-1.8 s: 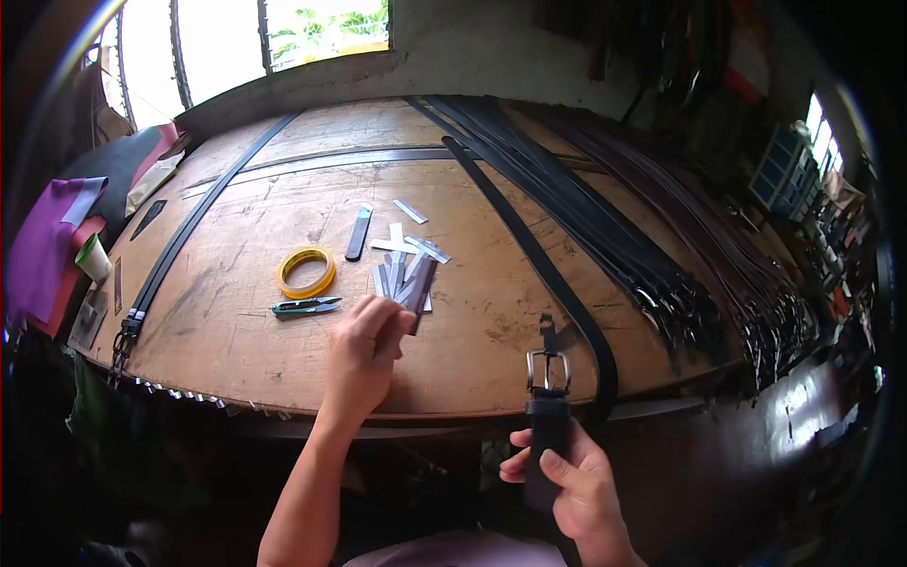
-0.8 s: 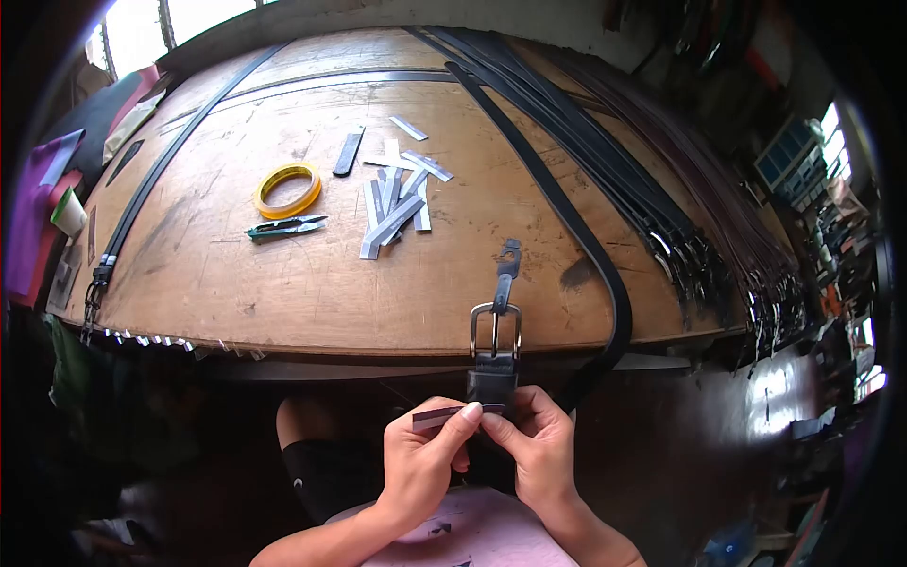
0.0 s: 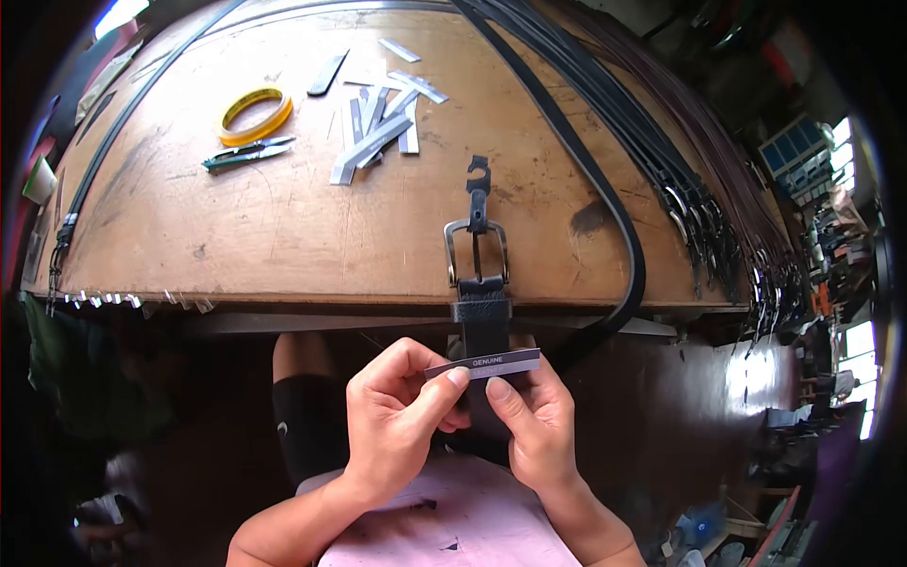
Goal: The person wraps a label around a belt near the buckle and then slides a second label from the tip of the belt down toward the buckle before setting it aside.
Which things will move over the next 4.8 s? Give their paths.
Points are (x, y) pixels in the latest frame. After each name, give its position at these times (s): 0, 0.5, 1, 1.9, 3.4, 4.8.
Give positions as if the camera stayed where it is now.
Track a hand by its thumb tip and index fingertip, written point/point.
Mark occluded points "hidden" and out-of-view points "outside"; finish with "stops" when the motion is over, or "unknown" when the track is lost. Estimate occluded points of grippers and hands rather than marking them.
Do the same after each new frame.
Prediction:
black leather belt with metal buckle: (635, 262) (634, 267) (634, 265) (633, 262) (653, 272) (654, 247)
gray paper label strip: (483, 364) (481, 363) (481, 362) (479, 357) (527, 294) (522, 285)
left hand: (461, 370)/(452, 379) (458, 366)/(457, 369) (454, 364)/(455, 370) (452, 354)/(425, 349) (463, 341)/(488, 307) (492, 345)/(512, 301)
right hand: (497, 379)/(490, 363) (496, 370)/(491, 365) (492, 370)/(484, 366) (488, 362)/(476, 356) (550, 304)/(544, 270) (539, 288)/(546, 277)

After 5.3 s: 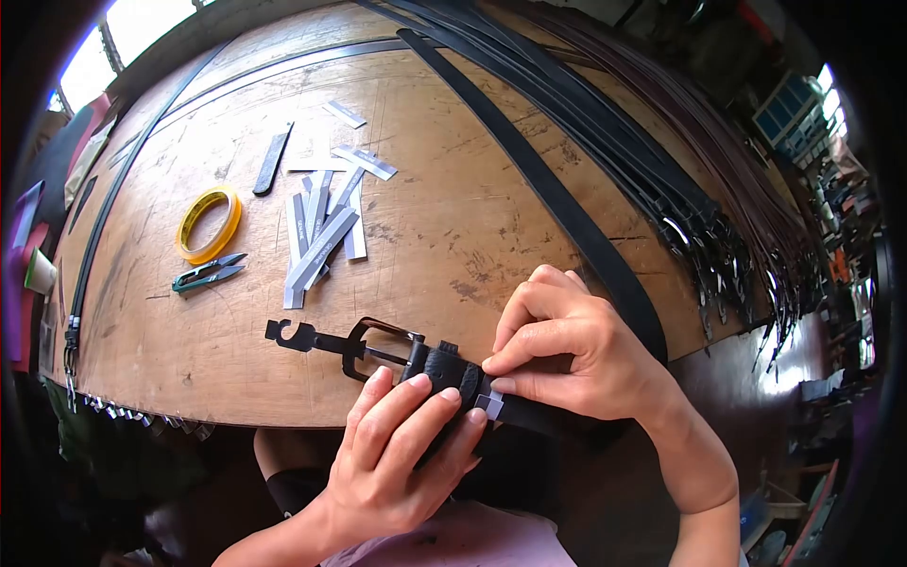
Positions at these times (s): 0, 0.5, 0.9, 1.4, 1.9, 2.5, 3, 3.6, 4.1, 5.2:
black leather belt with metal buckle: (641, 319) (640, 328) (640, 325) (636, 320) (641, 335) (646, 337) (691, 366) (718, 342) (705, 342) (695, 343)
gray paper label strip: (490, 398) (486, 405) (487, 404) (488, 403) (491, 396) (494, 391) (491, 382) (478, 356) (474, 354) (491, 355)
left hand: (463, 452)/(476, 419) (468, 456)/(473, 423) (467, 463)/(489, 415) (484, 456)/(479, 418) (487, 457)/(486, 419) (482, 457)/(486, 407) (494, 465)/(491, 417) (478, 442)/(479, 392) (482, 435)/(483, 385) (219, 466)/(221, 472)
right hand: (501, 384)/(504, 372) (492, 385)/(507, 372) (497, 390)/(505, 376) (496, 388)/(508, 375) (511, 402)/(506, 381) (513, 430)/(530, 374) (717, 357)/(713, 321) (599, 414)/(592, 383) (508, 415)/(505, 384) (514, 361)/(534, 357)

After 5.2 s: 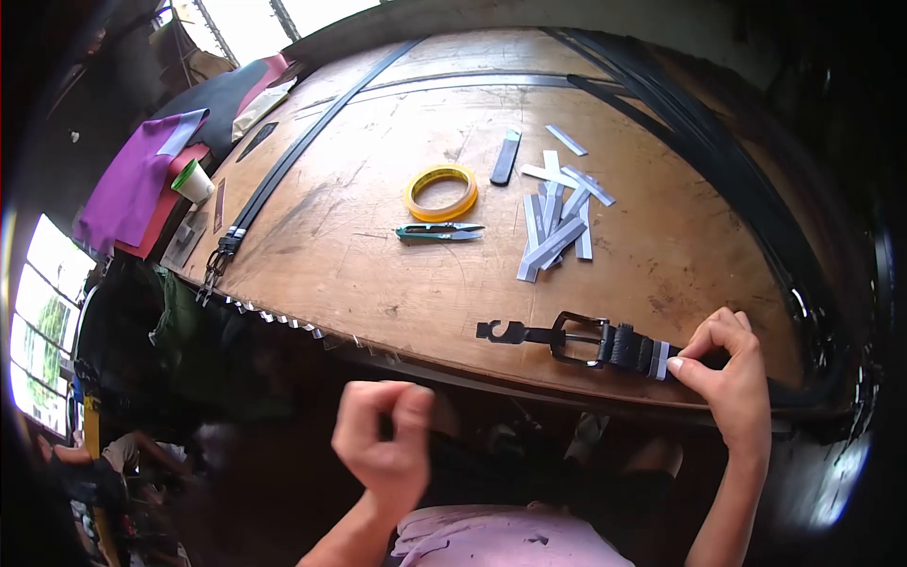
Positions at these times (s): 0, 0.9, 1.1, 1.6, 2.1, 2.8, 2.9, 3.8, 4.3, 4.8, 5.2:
left hand: (414, 386)/(409, 393) (658, 367)/(658, 356) (656, 358)/(656, 349) (650, 356)/(649, 349) (647, 355)/(649, 347) (651, 359)/(656, 347) (654, 354)/(652, 344) (648, 342)/(657, 339) (651, 362)/(663, 345) (620, 380)/(662, 361) (632, 378)/(663, 335)
right hand: (678, 366)/(693, 365) (677, 363)/(686, 362) (679, 363)/(684, 361) (677, 361)/(691, 361) (676, 361)/(690, 361) (659, 407)/(660, 383) (650, 412)/(658, 384) (641, 413)/(653, 382) (646, 412)/(660, 374) (660, 413)/(661, 378) (650, 409)/(665, 373)

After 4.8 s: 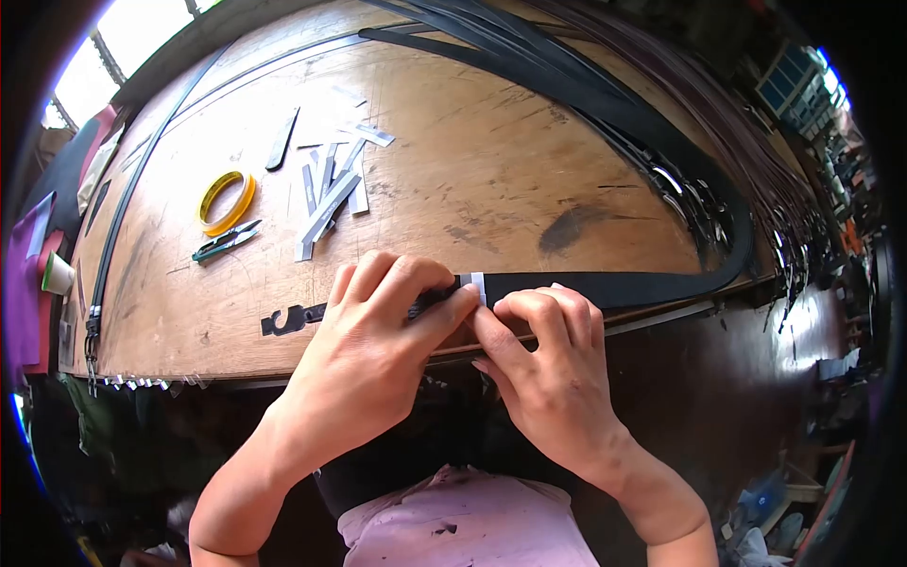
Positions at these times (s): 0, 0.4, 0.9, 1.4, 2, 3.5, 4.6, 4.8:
black leather belt with metal buckle: (692, 285) (693, 284) (692, 285) (696, 293) (695, 312) (618, 249) (619, 256) (620, 256)
gray paper label strip: (475, 286) (474, 289) (475, 295) (476, 300) (453, 349) (469, 406) (457, 429) (453, 432)
left hand: (427, 336)/(470, 299) (446, 328)/(463, 267) (427, 330)/(433, 275) (422, 328)/(432, 277) (411, 401)/(402, 326) (460, 502)/(416, 392) (457, 485)/(451, 452) (452, 483)/(447, 461)
right hand: (503, 356)/(482, 317) (483, 356)/(484, 310) (471, 322)/(472, 281) (454, 423)/(481, 324) (487, 451)/(504, 428) (475, 502)/(498, 391) (467, 492)/(473, 422) (465, 493)/(473, 435)

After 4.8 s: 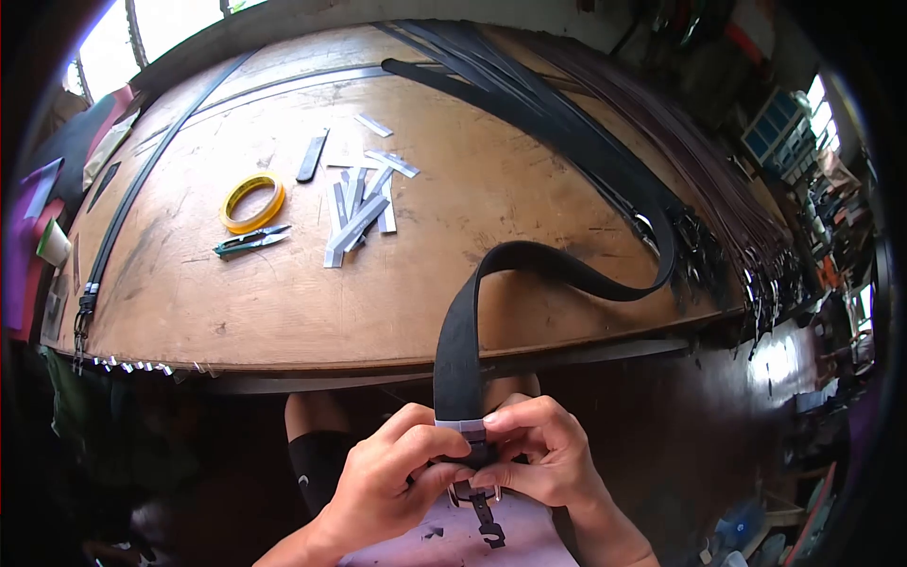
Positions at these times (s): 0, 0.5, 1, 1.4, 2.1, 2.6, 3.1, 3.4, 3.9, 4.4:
black leather belt with metal buckle: (605, 286) (603, 290) (601, 291) (598, 292) (585, 289) (585, 288) (586, 289) (582, 333) (585, 309) (585, 321)
gray paper label strip: (462, 428) (450, 429) (420, 420) (434, 418) (450, 410) (444, 412) (439, 410) (411, 454) (412, 460) (424, 457)
left hand: (462, 473)/(463, 446) (456, 474)/(443, 446) (424, 467)/(407, 438) (445, 460)/(441, 445) (447, 458)/(416, 402) (443, 457)/(413, 409) (453, 458)/(418, 406) (415, 473)/(429, 451) (418, 467)/(420, 474) (411, 491)/(427, 459)
right hand: (474, 481)/(487, 423) (459, 488)/(476, 420) (435, 475)/(436, 400) (445, 469)/(456, 413) (464, 459)/(477, 394) (460, 461)/(470, 408) (457, 445)/(459, 388) (450, 423)/(445, 403) (427, 438)/(430, 442) (447, 439)/(448, 430)

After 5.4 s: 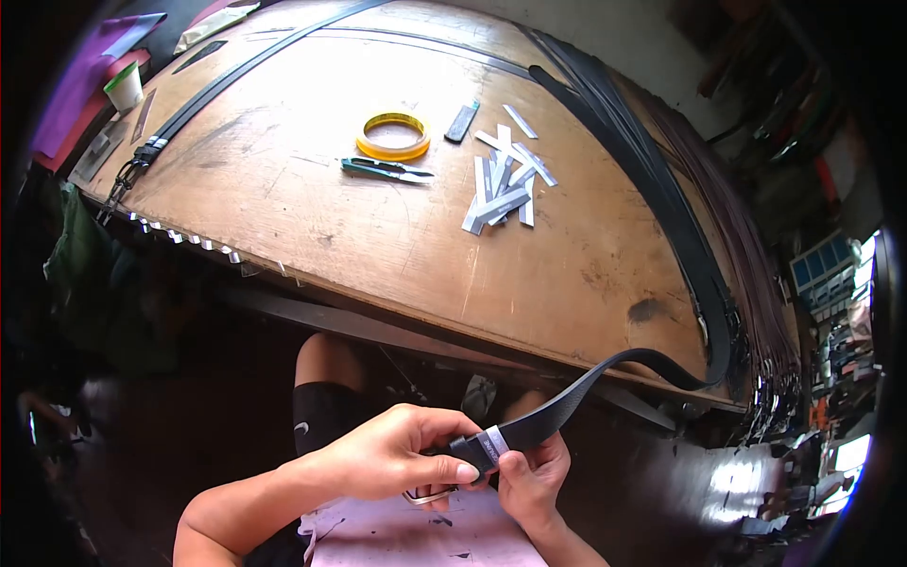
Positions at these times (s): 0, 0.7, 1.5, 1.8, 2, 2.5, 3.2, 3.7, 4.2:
black leather belt with metal buckle: (669, 370) (666, 376) (642, 380) (642, 380) (641, 380) (622, 380) (637, 384) (611, 406) (616, 406)
gray paper label strip: (492, 445) (497, 470) (494, 461) (495, 460) (491, 458) (475, 454) (478, 431) (481, 443) (484, 440)
left hand: (478, 472)/(485, 455) (431, 505)/(471, 465) (389, 477)/(440, 445) (389, 476)/(439, 444) (392, 475)/(436, 445) (390, 472)/(434, 443) (409, 458)/(408, 443) (393, 435)/(376, 438) (398, 442)/(386, 445)
right hand: (503, 459)/(516, 427) (696, 362)/(697, 342) stops

